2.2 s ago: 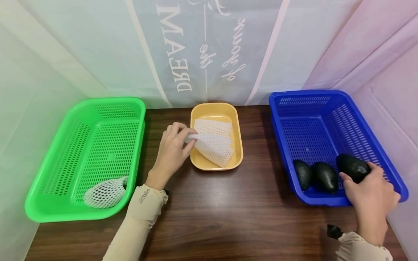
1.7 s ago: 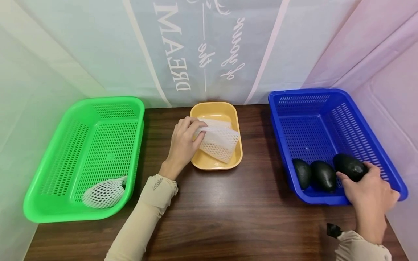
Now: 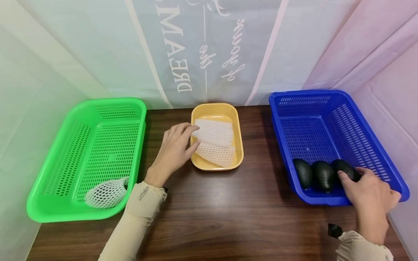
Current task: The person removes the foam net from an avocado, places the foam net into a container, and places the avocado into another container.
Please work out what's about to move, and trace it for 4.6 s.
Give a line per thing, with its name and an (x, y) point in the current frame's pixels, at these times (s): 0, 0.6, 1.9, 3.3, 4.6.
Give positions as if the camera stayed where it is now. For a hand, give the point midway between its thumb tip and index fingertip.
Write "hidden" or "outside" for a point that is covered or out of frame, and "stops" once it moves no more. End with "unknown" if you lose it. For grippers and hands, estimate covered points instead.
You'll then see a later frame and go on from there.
right hand: (360, 172) (351, 166) (289, 160) stops

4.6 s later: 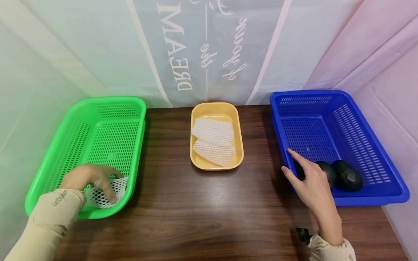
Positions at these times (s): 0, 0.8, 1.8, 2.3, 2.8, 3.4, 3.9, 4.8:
white foam net sleeve: (106, 194) (108, 189) (112, 164) (117, 162) (147, 170) (170, 179) (191, 186) (210, 189)
dark green avocado: (104, 194) (105, 190) (107, 163) (112, 161) (142, 169) (167, 178) (188, 185) (206, 189)
left hand: (118, 190) (117, 186) (114, 166) (118, 164) (148, 170) (171, 178) (195, 186) (214, 190)

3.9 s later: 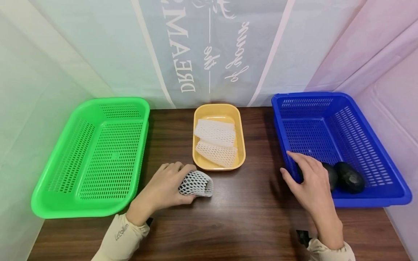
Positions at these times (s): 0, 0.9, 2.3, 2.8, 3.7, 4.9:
white foam net sleeve: (195, 184) (212, 188) (210, 190) (210, 189) (211, 189) (209, 185)
dark green avocado: (191, 183) (209, 188) (212, 190) (215, 189) (224, 189) (234, 187)
left hand: (197, 185) (216, 190) (206, 193) (208, 193) (208, 194) (201, 191)
right hand: (290, 163) (260, 177) (233, 197) (229, 190) (227, 190) (235, 188)

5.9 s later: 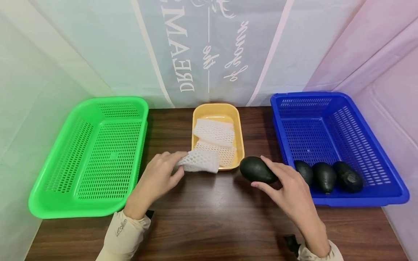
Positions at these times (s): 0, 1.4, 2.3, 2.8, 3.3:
white foam net sleeve: (199, 161) (207, 116) (213, 93) (220, 118) hidden
dark green avocado: (258, 170) (317, 149) (310, 152) (307, 154) hidden
left hand: (187, 163) (197, 122) (199, 100) (209, 114) unknown
right hand: (261, 172) (324, 146) (318, 148) (317, 150) unknown

